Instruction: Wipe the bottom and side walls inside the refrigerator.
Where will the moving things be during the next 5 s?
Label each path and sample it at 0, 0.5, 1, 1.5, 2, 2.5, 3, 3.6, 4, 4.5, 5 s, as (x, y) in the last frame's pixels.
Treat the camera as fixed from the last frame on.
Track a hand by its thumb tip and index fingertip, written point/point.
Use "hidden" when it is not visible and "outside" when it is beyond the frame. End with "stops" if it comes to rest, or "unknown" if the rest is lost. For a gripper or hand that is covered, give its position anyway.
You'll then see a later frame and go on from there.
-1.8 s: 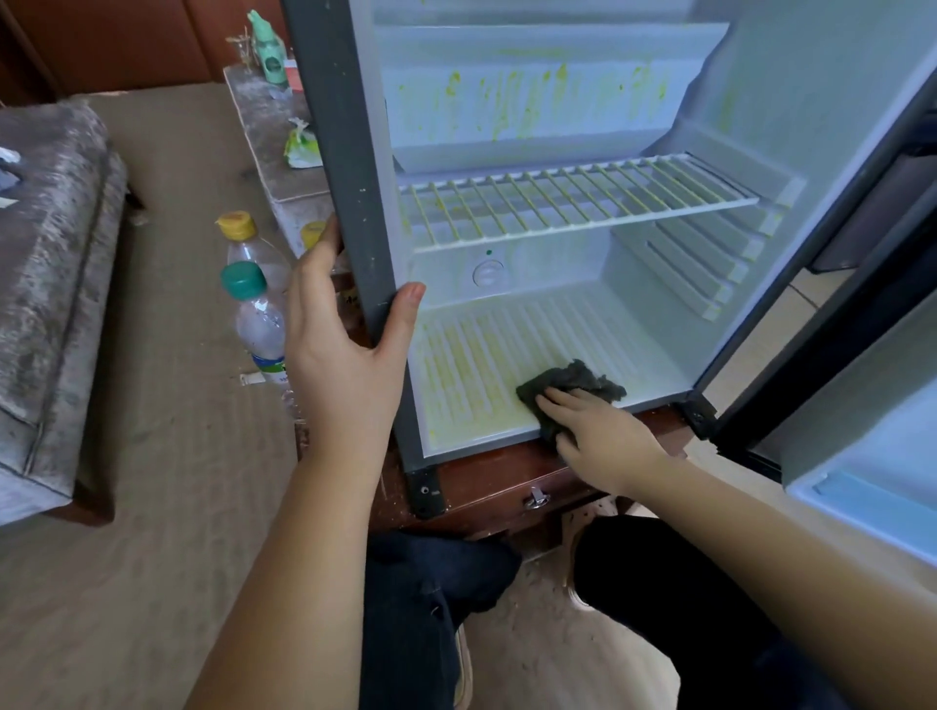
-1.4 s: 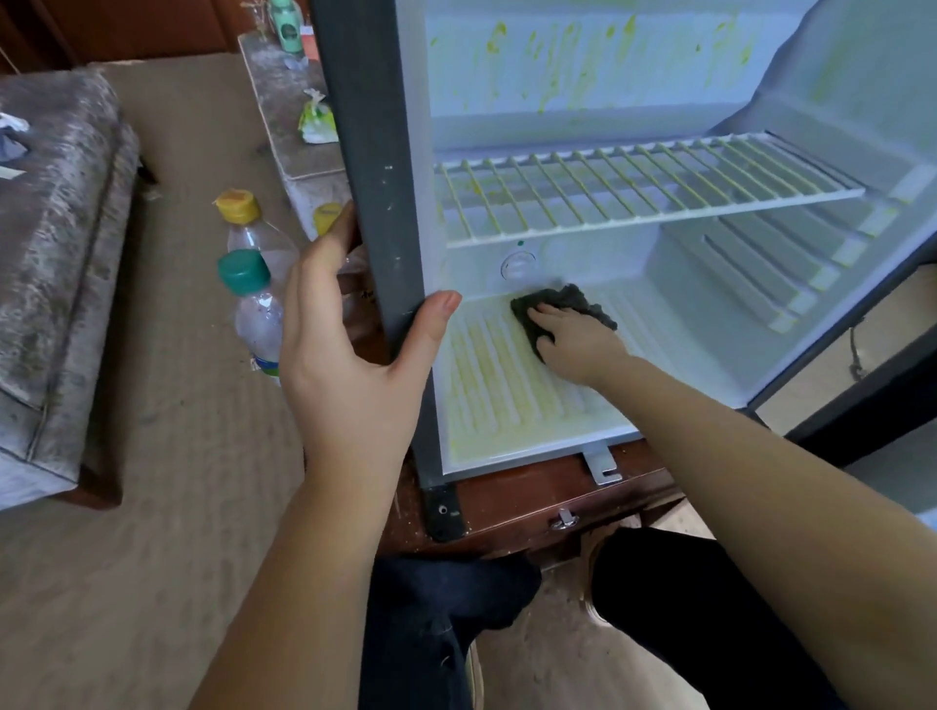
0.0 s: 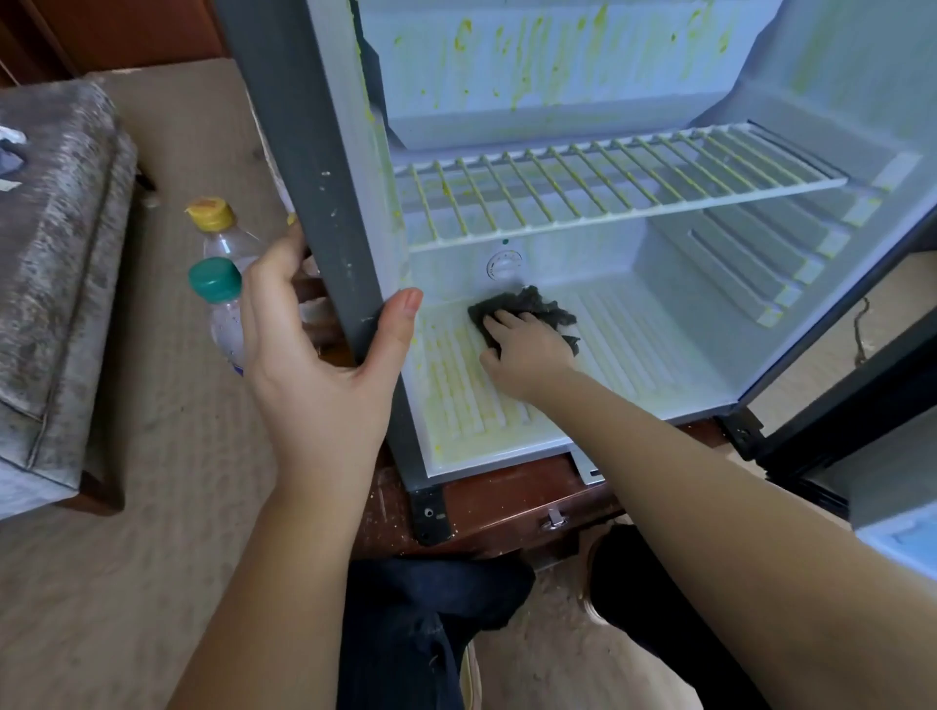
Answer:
dark cleaning cloth: (521, 316) (661, 392) (531, 410) (664, 401) (455, 457) (639, 398) (500, 312) (466, 376) (472, 428) (457, 343) (458, 450)
left hand: (401, 290)/(309, 242) (397, 297)/(318, 250) (397, 300)/(322, 268) (410, 362)/(356, 335) (407, 359)/(359, 335) (406, 359)/(357, 333) (407, 366)/(356, 326) (405, 364)/(357, 327) (403, 361)/(356, 325) (411, 369)/(356, 329) (402, 361)/(358, 334)
right hand: (489, 344)/(487, 315) (639, 410)/(625, 374) (526, 447)/(493, 401) (680, 410)/(657, 388) (450, 462)/(440, 427) (633, 408)/(627, 390) (499, 328)/(479, 303) (476, 391)/(434, 385) (491, 434)/(447, 426) (429, 324)/(413, 307) (458, 451)/(442, 430)

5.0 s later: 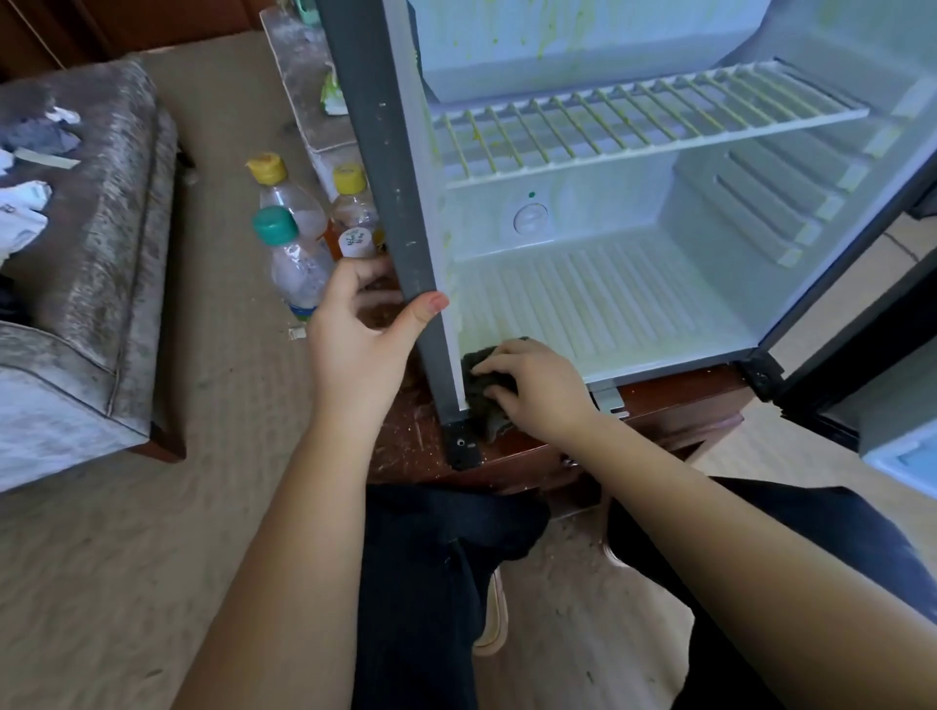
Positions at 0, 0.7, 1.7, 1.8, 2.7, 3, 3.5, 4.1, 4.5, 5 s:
dark cleaning cloth: (488, 386) (523, 397) (597, 416) (580, 398) (531, 380) (598, 365) (485, 432) (488, 395) (533, 385) (570, 386)
right hand: (488, 387)/(473, 369) (533, 415)/(518, 382) (626, 371)/(632, 364) (610, 357)/(620, 346) (542, 398)/(537, 371) (605, 382)/(601, 360) (509, 443)/(496, 441) (511, 421)/(498, 398) (543, 404)/(536, 381) (586, 402)/(582, 382)

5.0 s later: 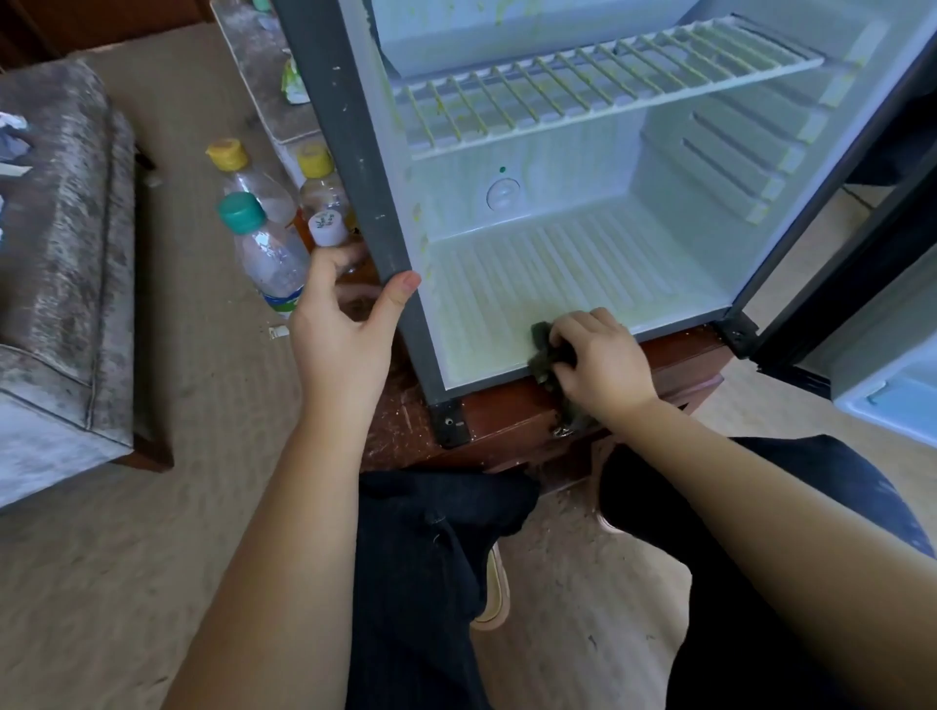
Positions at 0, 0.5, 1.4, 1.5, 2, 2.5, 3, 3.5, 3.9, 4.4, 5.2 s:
dark cleaning cloth: (552, 357) (544, 348) (617, 269) (600, 247) (515, 257) (510, 266) (523, 285) (529, 319) (496, 414) (453, 383) (467, 363)
right hand: (568, 372)/(563, 353) (550, 361)/(548, 337) (602, 273)/(613, 239) (599, 251)/(600, 222) (461, 252)/(447, 238) (450, 279)/(431, 268) (464, 281)/(437, 264) (468, 327)/(436, 304) (500, 430)/(465, 411) (470, 404)/(463, 380) (479, 395)/(481, 365)

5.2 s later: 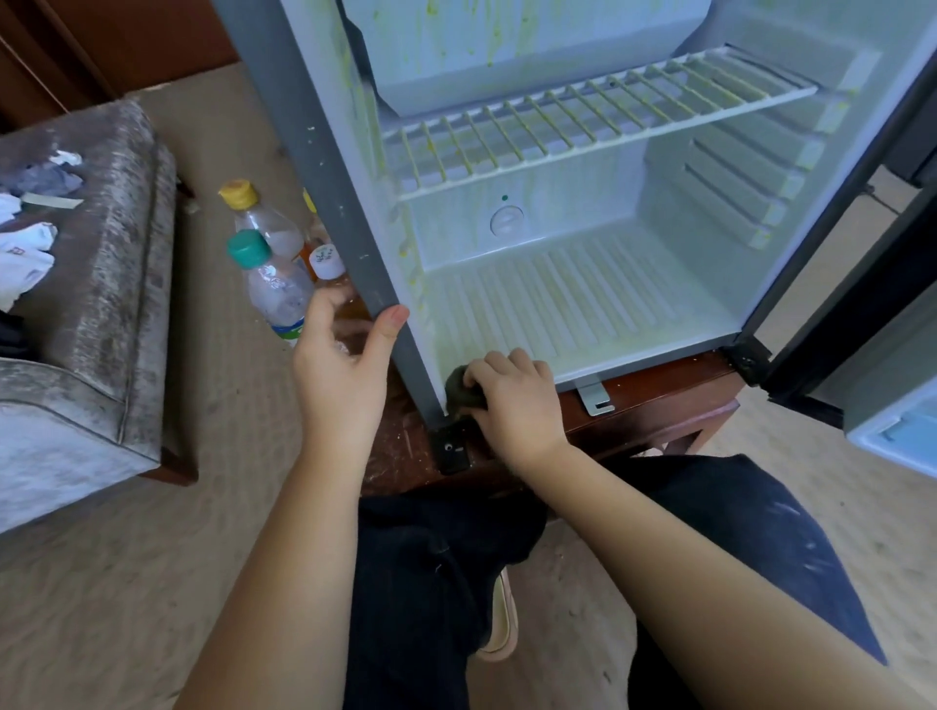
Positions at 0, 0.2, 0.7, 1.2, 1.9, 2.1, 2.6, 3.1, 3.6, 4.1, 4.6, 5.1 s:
dark cleaning cloth: (467, 389) (572, 387) (614, 356) (553, 308) (502, 286) (507, 290) (560, 365) (609, 304) (593, 300) (541, 292) (535, 356) (505, 294)
left hand: (403, 306)/(371, 296) (400, 307)/(370, 293) (398, 301)/(367, 287) (400, 304)/(371, 289) (399, 311)/(365, 294) (405, 308)/(367, 293) (401, 322)/(379, 320) stops
right hand: (479, 421)/(481, 392) (583, 394)/(581, 364) (627, 377)/(606, 341) (557, 316)/(552, 288) (445, 287)/(429, 267) (452, 294)/(428, 279) (524, 393)/(482, 380) (559, 318)/(562, 281) (558, 320)/(546, 294) (534, 298)/(521, 276) (529, 387)/(514, 353) (482, 298)/(481, 277)

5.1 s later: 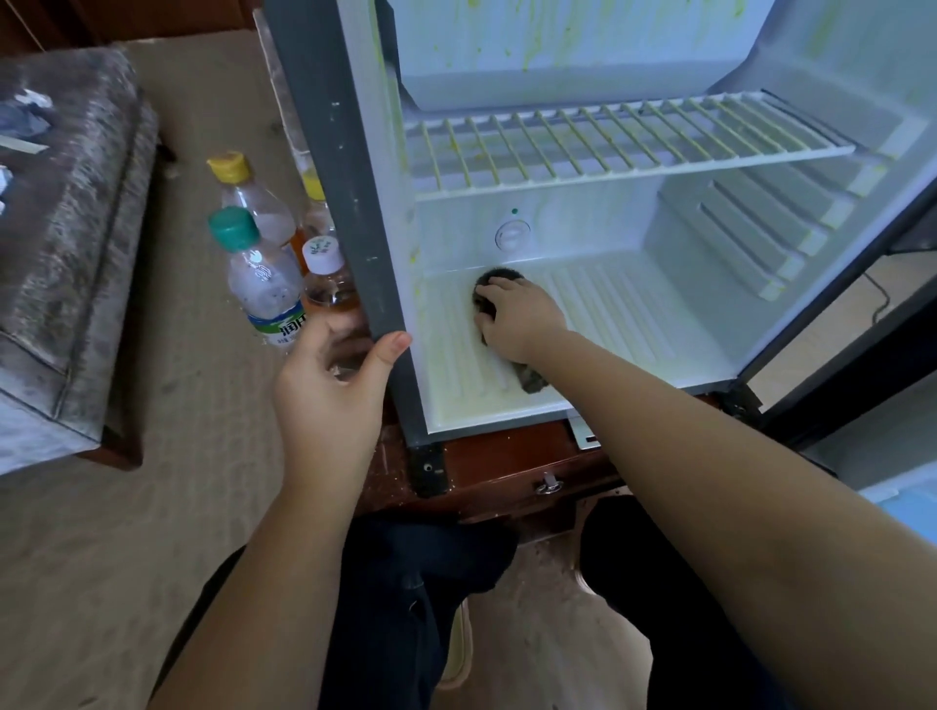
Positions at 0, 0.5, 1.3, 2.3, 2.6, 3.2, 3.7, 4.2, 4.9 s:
dark cleaning cloth: (504, 310) (506, 387) (474, 384) (629, 358) (636, 300) (678, 351) (644, 289) (683, 333) (595, 310)
left hand: (402, 331)/(376, 321) (402, 326)/(376, 314) (401, 329)/(377, 318) (589, 242)/(596, 197) (592, 210)/(611, 159) (583, 222)/(614, 157) (611, 256)/(633, 216) (665, 308)/(637, 272) (603, 219)/(603, 235)
right hand: (480, 311)/(480, 289) (488, 416)/(484, 380) (459, 416)/(455, 381) (637, 368)/(612, 331) (628, 302)/(625, 266) (669, 382)/(687, 320) (642, 303)/(638, 273) (720, 282)/(700, 251) (783, 297)/(848, 249)

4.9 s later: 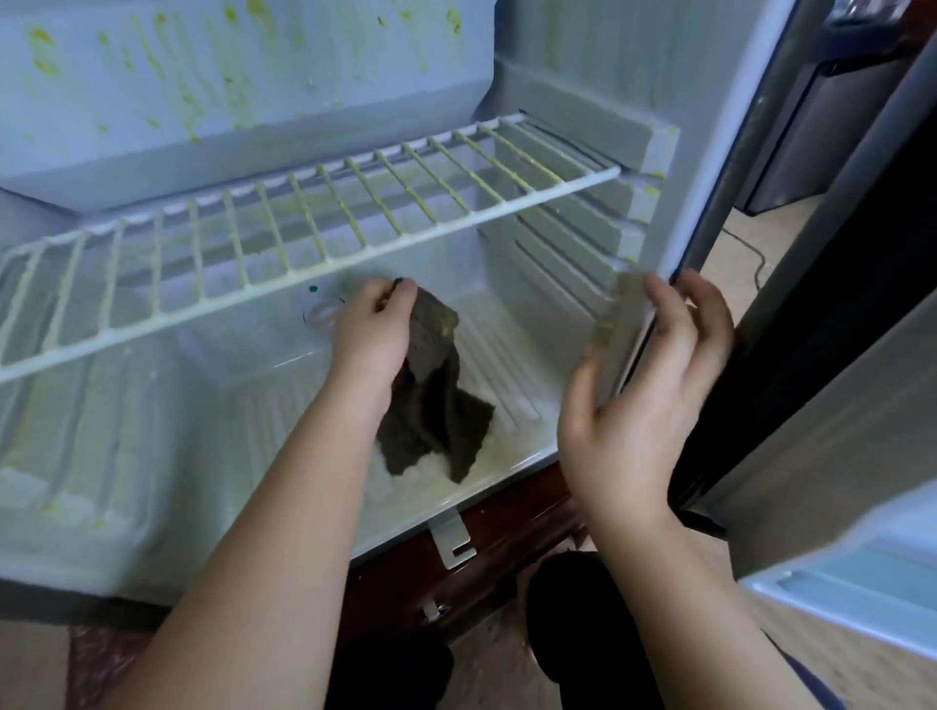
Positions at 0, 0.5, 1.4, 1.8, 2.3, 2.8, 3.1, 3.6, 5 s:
dark cleaning cloth: (430, 386) (467, 319) (494, 332) (495, 337) (492, 345) (491, 345) (494, 351) (509, 369) (521, 367)
left hand: (409, 280)/(416, 298) (493, 293)/(484, 268) (521, 308)/(511, 268) (519, 319)/(515, 275) (523, 347)/(526, 301) (529, 369)/(536, 320) (557, 378)/(559, 339) (579, 410)/(588, 371) (587, 400)/(588, 344)
right hand: (605, 351)/(653, 284) (594, 334)/(713, 268) (588, 348)/(708, 278) (588, 349)/(705, 279) (588, 357)/(706, 281) (587, 365)/(703, 286) (586, 368)/(702, 288) (590, 390)/(695, 296) (624, 392)/(686, 306)

